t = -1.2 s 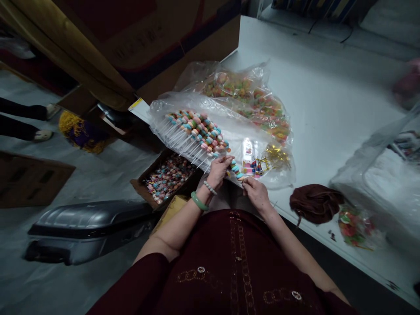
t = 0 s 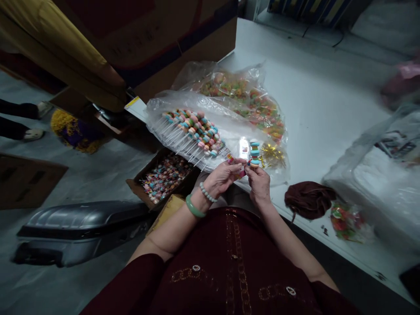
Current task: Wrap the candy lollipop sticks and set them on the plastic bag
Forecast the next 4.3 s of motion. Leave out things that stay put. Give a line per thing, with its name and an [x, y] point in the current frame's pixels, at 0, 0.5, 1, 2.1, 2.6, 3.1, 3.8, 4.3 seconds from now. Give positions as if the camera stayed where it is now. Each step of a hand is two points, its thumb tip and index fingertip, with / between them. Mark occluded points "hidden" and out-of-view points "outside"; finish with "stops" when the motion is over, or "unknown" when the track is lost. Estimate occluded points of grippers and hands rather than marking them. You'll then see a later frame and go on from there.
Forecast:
striped candy lollipop skewer: [255, 155] [256, 154] [252, 156] [252, 154] [251, 151] [252, 156] [244, 167] [237, 170]
clear printed candy wrapper: [234, 164] [235, 164] [237, 168] [239, 169] [236, 168] [227, 158] [220, 152] [211, 148]
left hand: [245, 161]/[243, 162] [244, 160]/[243, 160] [240, 159]/[238, 167] [241, 157]/[240, 166] [242, 160]/[237, 168] [226, 151]/[227, 156] [221, 148]/[224, 147] [220, 148]/[220, 147]
right hand: [246, 168]/[245, 168] [243, 167]/[244, 163] [244, 168]/[245, 168] [243, 163]/[241, 165] [241, 166]/[245, 169] [254, 167]/[250, 170] [255, 180]/[251, 174] [252, 181]/[247, 177]

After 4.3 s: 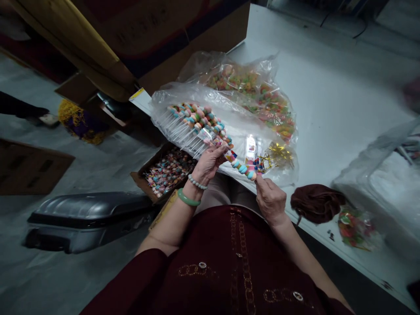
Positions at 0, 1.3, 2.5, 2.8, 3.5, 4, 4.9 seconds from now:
striped candy lollipop skewer: [243, 170] [238, 169] [237, 168] [239, 168] [237, 168] [238, 168] [234, 168]
clear printed candy wrapper: [218, 146] [218, 153] [214, 149] [216, 145] [213, 148] [218, 150] [219, 156]
left hand: [227, 146]/[227, 144] [222, 151]/[223, 154] [218, 146]/[219, 142] [223, 147]/[221, 141] [224, 148]/[221, 146] [226, 151]/[226, 151] [229, 154]/[227, 160]
right hand: [259, 182]/[254, 177] [246, 183]/[242, 183] [247, 182]/[242, 181] [253, 184]/[247, 177] [245, 183]/[240, 183] [247, 180]/[243, 180] [247, 178]/[243, 180]

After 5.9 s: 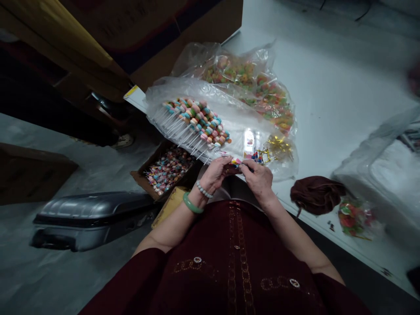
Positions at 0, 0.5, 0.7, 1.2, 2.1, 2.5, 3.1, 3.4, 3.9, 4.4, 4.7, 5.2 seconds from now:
striped candy lollipop skewer: [240, 164] [242, 163] [242, 162] [242, 163] [231, 159] [229, 158] [230, 155] [226, 155] [227, 154] [225, 153] stops
clear printed candy wrapper: [225, 158] [229, 155] [229, 156] [226, 151] [218, 146] [219, 143] [219, 140] [214, 140] [215, 142] [215, 141] [217, 137] [215, 141]
left hand: [235, 157]/[236, 162] [238, 156]/[238, 162] [235, 152]/[236, 159] [236, 155]/[236, 159] [225, 143]/[228, 153] [227, 146]/[230, 146] [222, 141]/[228, 140] [224, 134]/[227, 140] [220, 137]/[228, 143] [218, 138]/[230, 143] [221, 139]/[233, 147] [218, 140]/[222, 138]
right hand: [241, 165]/[240, 165] [239, 162]/[240, 166] [239, 162]/[240, 162] [248, 173]/[245, 167] [237, 166]/[233, 163] [233, 164]/[232, 167] [233, 162]/[233, 165] [231, 161]/[230, 165] [233, 163]/[228, 158] [227, 161]/[225, 152] stops

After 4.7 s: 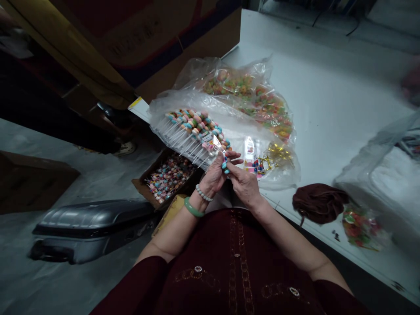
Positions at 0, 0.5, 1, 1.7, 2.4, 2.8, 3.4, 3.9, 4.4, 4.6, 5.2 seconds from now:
striped candy lollipop skewer: [225, 166] [224, 165] [224, 164] [231, 164] [236, 164] [236, 164] [234, 161] [236, 161] [232, 161] [231, 163] [231, 155]
clear printed candy wrapper: [218, 147] [216, 151] [215, 153] [218, 153] [224, 160] [225, 161] [224, 158] [226, 157] [225, 157] [222, 157] [222, 143]
left hand: [222, 149]/[234, 156] [219, 149]/[223, 147] [219, 151]/[221, 151] [229, 156]/[229, 161] [231, 154]/[232, 163] [238, 159]/[239, 167] [234, 155]/[236, 156] [231, 152]/[238, 157] [236, 156]/[240, 160] [227, 153]/[233, 156] [227, 153]/[232, 156]
right hand: [230, 173]/[223, 162] [231, 171]/[225, 161] [231, 173]/[225, 160] [234, 171]/[230, 167] [239, 166]/[238, 166] [238, 164]/[239, 168] [236, 159]/[239, 167] [237, 166]/[238, 162] [235, 166]/[234, 165] [236, 170]/[235, 163] [240, 167]/[235, 168]

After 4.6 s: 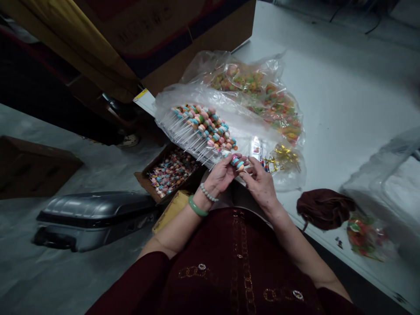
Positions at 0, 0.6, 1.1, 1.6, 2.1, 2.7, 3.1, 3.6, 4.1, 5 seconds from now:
striped candy lollipop skewer: [238, 163] [238, 155] [236, 157] [255, 160] [264, 165] [270, 165] [271, 160] [270, 165] [271, 164] [254, 165]
clear printed candy wrapper: [228, 156] [229, 142] [228, 148] [248, 150] [256, 157] [266, 153] [266, 153] [266, 153] [276, 152] [249, 158]
left hand: [233, 153]/[239, 156] [234, 153]/[239, 155] [240, 155]/[238, 158] [252, 156]/[257, 161] [269, 158]/[274, 169] [275, 160]/[284, 160] [284, 168]/[284, 160] [283, 180]/[278, 173] [279, 174]/[273, 168] [254, 143]/[254, 147]
right hand: [242, 170]/[241, 163] [246, 167]/[241, 168] [245, 171]/[239, 171] [260, 171]/[257, 164] [271, 180]/[265, 171] [274, 185]/[272, 167] [274, 178]/[269, 163] [282, 172]/[274, 166] [271, 174]/[266, 180] [261, 178]/[259, 182]

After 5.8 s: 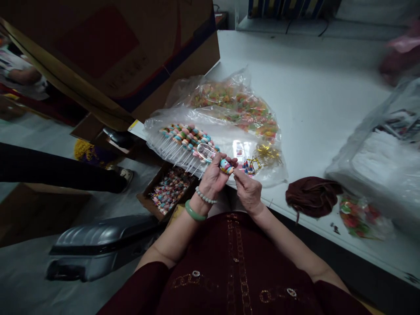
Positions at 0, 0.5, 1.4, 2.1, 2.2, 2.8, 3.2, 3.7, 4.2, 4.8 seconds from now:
striped candy lollipop skewer: [226, 165] [228, 160] [229, 156] [226, 158] [227, 159] [224, 159] [223, 159] [218, 162] [207, 166] [208, 166]
clear printed candy wrapper: [217, 159] [222, 156] [226, 152] [223, 156] [224, 155] [221, 156] [220, 155] [215, 159] [204, 164] [205, 163]
left hand: [222, 149]/[224, 157] [234, 159]/[233, 158] [234, 160]/[237, 166] [234, 158]/[235, 160] [236, 160]/[236, 164] [237, 166]/[234, 176] [236, 163]/[233, 167] [227, 167]/[233, 165] [218, 166]/[223, 164] [220, 167]/[224, 170]
right hand: [236, 177]/[231, 170] [238, 170]/[234, 168] [235, 170]/[237, 172] [233, 167]/[235, 172] [233, 167]/[235, 172] [237, 169]/[235, 167] [234, 174]/[230, 175] [229, 179]/[230, 182] [218, 177]/[219, 174] [219, 182]/[218, 181]

